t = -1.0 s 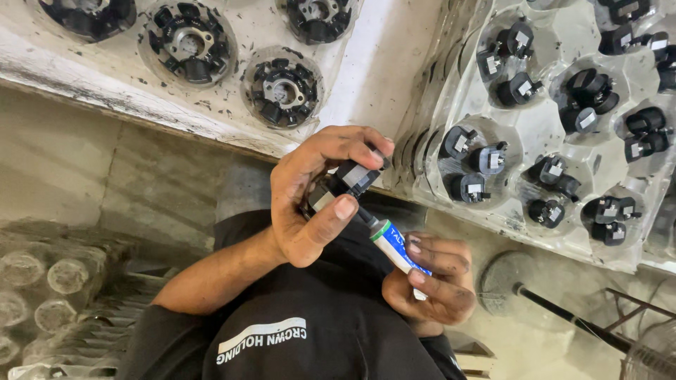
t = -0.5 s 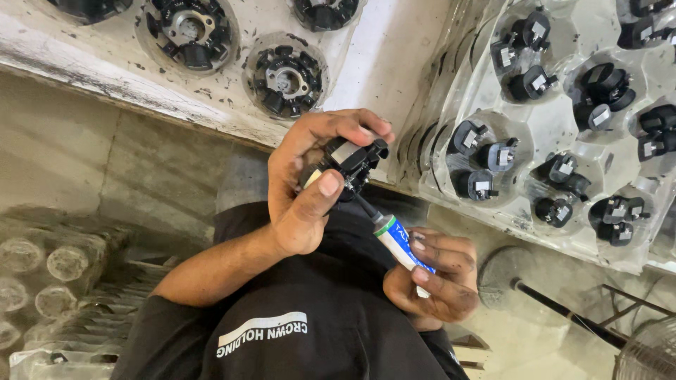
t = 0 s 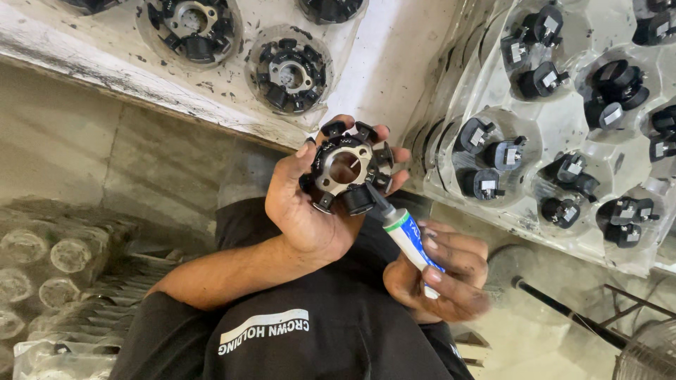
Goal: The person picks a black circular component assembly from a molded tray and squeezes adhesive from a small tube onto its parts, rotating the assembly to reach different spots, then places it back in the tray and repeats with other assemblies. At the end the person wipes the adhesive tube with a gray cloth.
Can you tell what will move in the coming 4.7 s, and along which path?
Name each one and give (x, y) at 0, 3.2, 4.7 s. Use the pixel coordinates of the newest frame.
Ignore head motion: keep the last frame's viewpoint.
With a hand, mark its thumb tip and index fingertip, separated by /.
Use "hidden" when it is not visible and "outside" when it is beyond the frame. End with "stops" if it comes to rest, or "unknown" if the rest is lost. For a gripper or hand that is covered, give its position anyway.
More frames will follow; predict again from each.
white and blue adhesive tube: (410, 242) (403, 215) (425, 259)
black circular stator assembly: hidden outside (386, 196)
left hand: (304, 146)/(348, 121) outside (377, 200)/(410, 168)
right hand: (415, 241)/(446, 270) (390, 225)/(417, 243) (435, 259)/(454, 284)

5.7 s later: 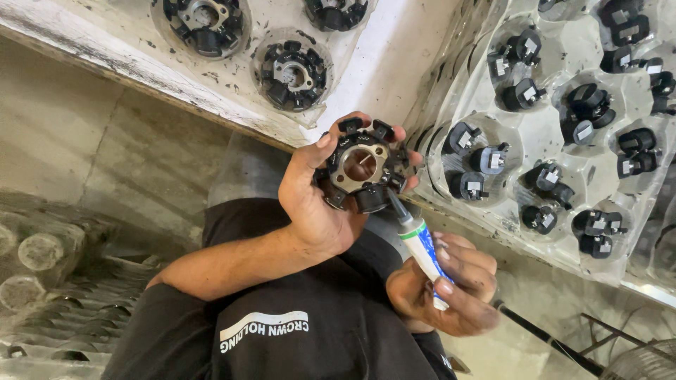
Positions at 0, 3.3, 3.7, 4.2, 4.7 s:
white and blue adhesive tube: (423, 251) (448, 224) (444, 225) (426, 252) (423, 256)
black circular stator assembly: hidden outside (365, 50) (389, 173) (403, 181)
left hand: (323, 136)/(363, 127) outside (311, 33)/outside (383, 194)/(414, 154) (397, 198)/(424, 163)
right hand: (426, 252)/(457, 281) (452, 223)/(466, 247) (447, 230)/(471, 253) (434, 251)/(462, 282) (438, 256)/(452, 282)

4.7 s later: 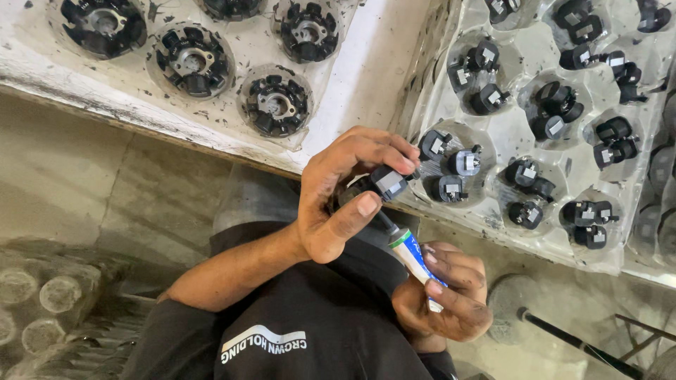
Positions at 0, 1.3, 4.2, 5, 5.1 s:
white and blue adhesive tube: (412, 259) (414, 246) (434, 223) (427, 240) (419, 249)
black circular stator assembly: (375, 187) (352, 176) hidden hidden hidden
black circular stator assembly: hidden hidden outside (325, 135) (341, 156)
left hand: (369, 202)/(394, 169) (316, 153)/(360, 144) outside (276, 121)/(330, 90) (306, 153)/(349, 123)
right hand: (427, 258)/(441, 281) (415, 240)/(448, 269) (439, 222)/(454, 243) (423, 246)/(462, 256) (420, 253)/(460, 264)

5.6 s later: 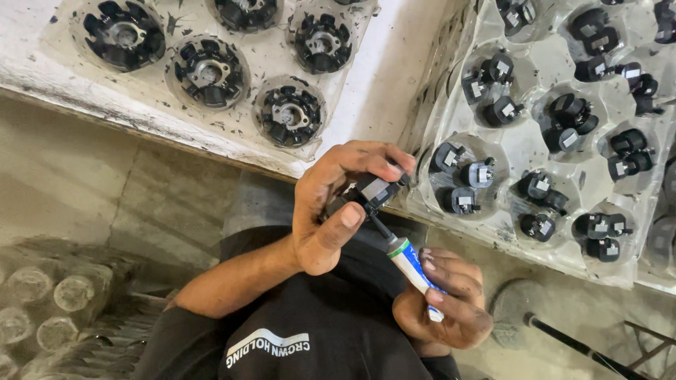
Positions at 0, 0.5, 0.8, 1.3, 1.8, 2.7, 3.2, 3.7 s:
white and blue adhesive tube: (411, 268) (413, 265) (413, 264) (430, 262) (421, 259) (507, 248) (637, 229) (579, 35)
black circular stator assembly: (364, 194) (376, 185) (365, 184) (357, 186) (360, 185) (321, 11) hidden hidden
left hand: (355, 210)/(383, 174) (360, 194)/(387, 168) (346, 182)/(376, 160) (315, 164)/(356, 151) (324, 160)/(367, 151) outside unknown
right hand: (418, 264)/(441, 289) (409, 273)/(435, 285) (416, 266)/(437, 281) (438, 256)/(468, 286) (421, 253)/(456, 280) (505, 245)/(547, 269) (645, 228)/(673, 231) (551, 58)/(561, 26)

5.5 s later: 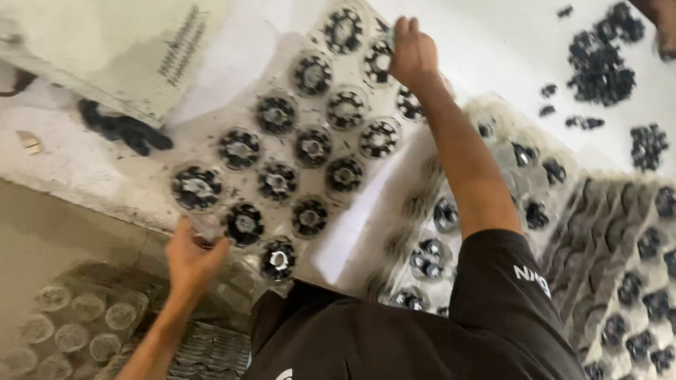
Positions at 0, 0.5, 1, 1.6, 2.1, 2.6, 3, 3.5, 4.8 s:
white and blue adhesive tube: hidden hidden outside outside outside outside outside (519, 333) (504, 372)
black circular stator assembly: (313, 74) (373, 60) outside hidden hidden hidden hidden hidden hidden
clear molded tray of circular assemblies: (313, 147) (313, 143) (544, 274) (663, 335) (630, 328) (631, 355) (629, 365) (629, 365) hidden
left hand: (231, 224)/(210, 209) (212, 219)/(185, 201) (465, 210)/(485, 169) outside unknown

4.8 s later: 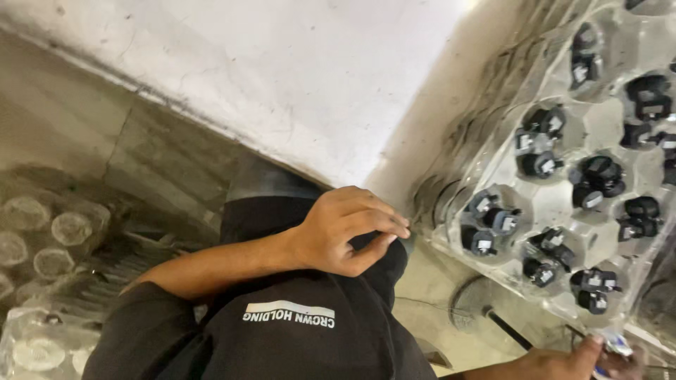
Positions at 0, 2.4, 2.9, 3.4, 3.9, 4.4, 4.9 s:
white and blue adhesive tube: (613, 343) (291, 197) (300, 216) (308, 182) (246, 122) (244, 141) (258, 155)
gray cloth glove: hidden hidden hidden hidden (152, 49) (181, 65) (195, 88)
right hand: (626, 329)/(655, 338) (255, 198)/(273, 193) (259, 209)/(280, 208) (270, 191)/(292, 167) (211, 118)/(219, 88) (219, 147)/(221, 128) (285, 149)/(284, 149)

